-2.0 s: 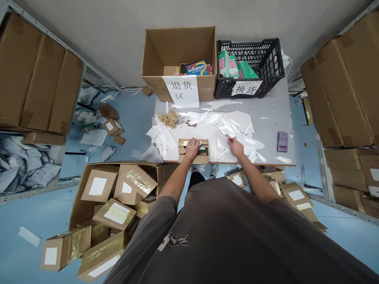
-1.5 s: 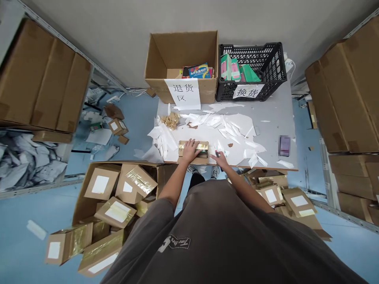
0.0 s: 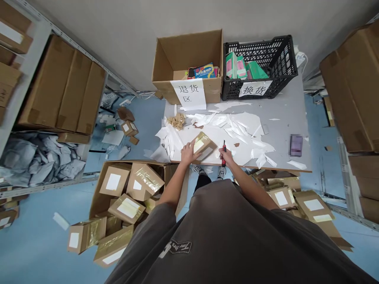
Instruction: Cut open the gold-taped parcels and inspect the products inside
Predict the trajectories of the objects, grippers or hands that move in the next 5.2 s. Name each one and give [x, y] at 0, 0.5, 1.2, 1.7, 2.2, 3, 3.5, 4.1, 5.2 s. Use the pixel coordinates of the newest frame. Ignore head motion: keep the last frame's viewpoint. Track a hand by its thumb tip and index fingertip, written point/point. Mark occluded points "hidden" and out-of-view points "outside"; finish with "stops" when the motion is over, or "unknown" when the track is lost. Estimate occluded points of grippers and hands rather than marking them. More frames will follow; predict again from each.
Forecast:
small gold-taped cardboard parcel: [203, 147] [199, 148] [207, 142] [205, 144] [206, 140] [210, 141] [205, 142] [207, 143] [208, 145]
red and black utility knife: [224, 154] [213, 157] [218, 150] [213, 146] [221, 147] [233, 149] [224, 138] [225, 151] [235, 161]
left hand: [201, 153]/[194, 141] [194, 148]/[193, 147] [201, 147]/[202, 146] [205, 153]/[200, 135] [212, 148]/[201, 134] [212, 150]/[200, 137] [211, 153]/[214, 145] [212, 156]/[214, 145] [218, 151]/[215, 140]
right hand: [218, 149]/[220, 150] [207, 154]/[206, 149] [213, 144]/[213, 141] [207, 137]/[210, 140] unknown

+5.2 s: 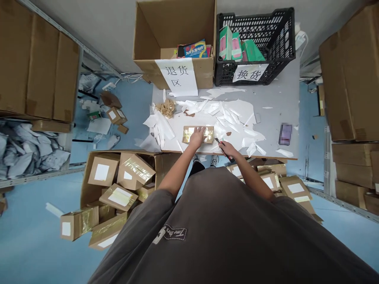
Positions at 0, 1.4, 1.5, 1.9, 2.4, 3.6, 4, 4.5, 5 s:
small gold-taped cardboard parcel: [198, 134] [199, 136] [198, 136] [198, 137] [198, 137] [191, 131] [190, 137] stops
red and black utility knife: [225, 150] [229, 140] [221, 142] [215, 138] [215, 140] [208, 130] [214, 136] [210, 136] [213, 140]
left hand: [209, 141]/[206, 129] [204, 135]/[205, 131] [204, 135]/[205, 131] [204, 135]/[205, 131] [203, 136]/[202, 129] [194, 143]/[199, 137] [199, 146]/[198, 138] stops
right hand: [218, 144]/[218, 148] [228, 141]/[232, 141] [222, 142]/[226, 142] [221, 139]/[225, 136] [211, 140]/[216, 140] [204, 135]/[208, 129] [208, 132]/[210, 136] [207, 138]/[209, 138] [207, 140]/[211, 142]

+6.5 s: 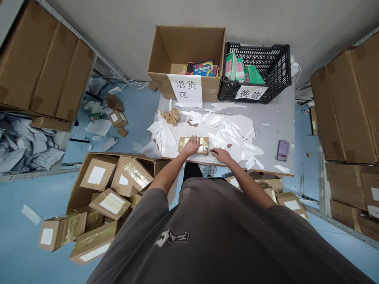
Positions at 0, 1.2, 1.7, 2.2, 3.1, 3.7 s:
red and black utility knife: [215, 153] [236, 140] [229, 151] stops
green product box: hidden [198, 144] [198, 144] [198, 144] [198, 144] [191, 148]
left hand: [201, 146]/[201, 139] [199, 142]/[199, 143] [199, 141]/[198, 142] [195, 136]/[193, 139] [187, 151]/[187, 154] [189, 164]/[186, 147]
right hand: [212, 152]/[212, 151] [232, 140]/[234, 139] [233, 145]/[231, 149] unknown

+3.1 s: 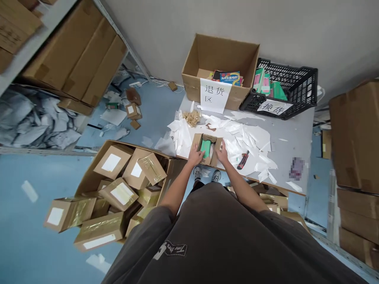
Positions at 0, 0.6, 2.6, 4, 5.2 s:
small gold-taped cardboard parcel: [206, 150] [207, 148] [203, 141] stops
green product box: [206, 148] [206, 150] [227, 155] [225, 148] [224, 152]
left hand: [204, 152]/[203, 155] [204, 166]/[204, 148] [230, 156]/[225, 143] [226, 145]/[227, 137] [227, 158]/[229, 144]
right hand: [214, 149]/[222, 140] [207, 154]/[208, 150] unknown

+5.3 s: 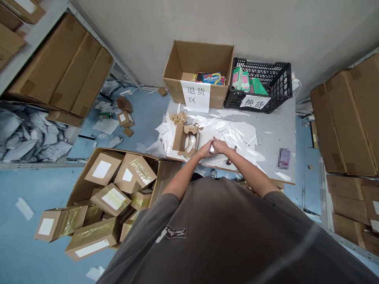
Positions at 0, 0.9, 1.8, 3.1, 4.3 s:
green product box: [211, 149] [216, 149] [213, 151] [221, 157] [221, 157]
pink tumbler: [212, 148] [216, 149] [216, 149] [226, 128] [231, 130]
left hand: [213, 155]/[214, 140] [219, 156]/[217, 138] [215, 158]/[214, 150] [228, 146]/[217, 129] [234, 152]/[224, 122]
right hand: [213, 154]/[210, 146] [218, 155]/[215, 148] [218, 157]/[217, 147] [227, 142]/[225, 124] [228, 146]/[233, 124]

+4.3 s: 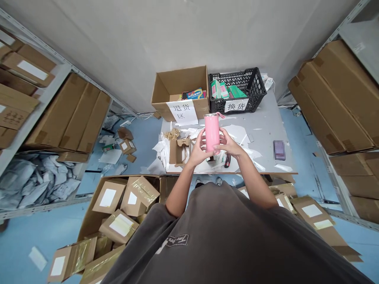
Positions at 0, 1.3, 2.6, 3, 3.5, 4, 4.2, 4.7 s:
pink tumbler: [212, 133] [211, 137] [216, 147] [215, 150] [213, 153] [214, 152] [214, 154] [212, 158]
left hand: [219, 151]/[205, 128] [215, 154]/[202, 128] [206, 158]/[209, 151] [212, 162]/[212, 151] [214, 156]/[205, 144] [216, 156]/[211, 143] [215, 160]/[213, 146] [208, 156]/[207, 149]
right hand: [212, 147]/[214, 127] [213, 149]/[214, 131] [214, 156]/[218, 143] [212, 159]/[215, 145] [212, 159]/[214, 149] [212, 161]/[214, 149] [213, 163]/[213, 149] [211, 164]/[212, 149]

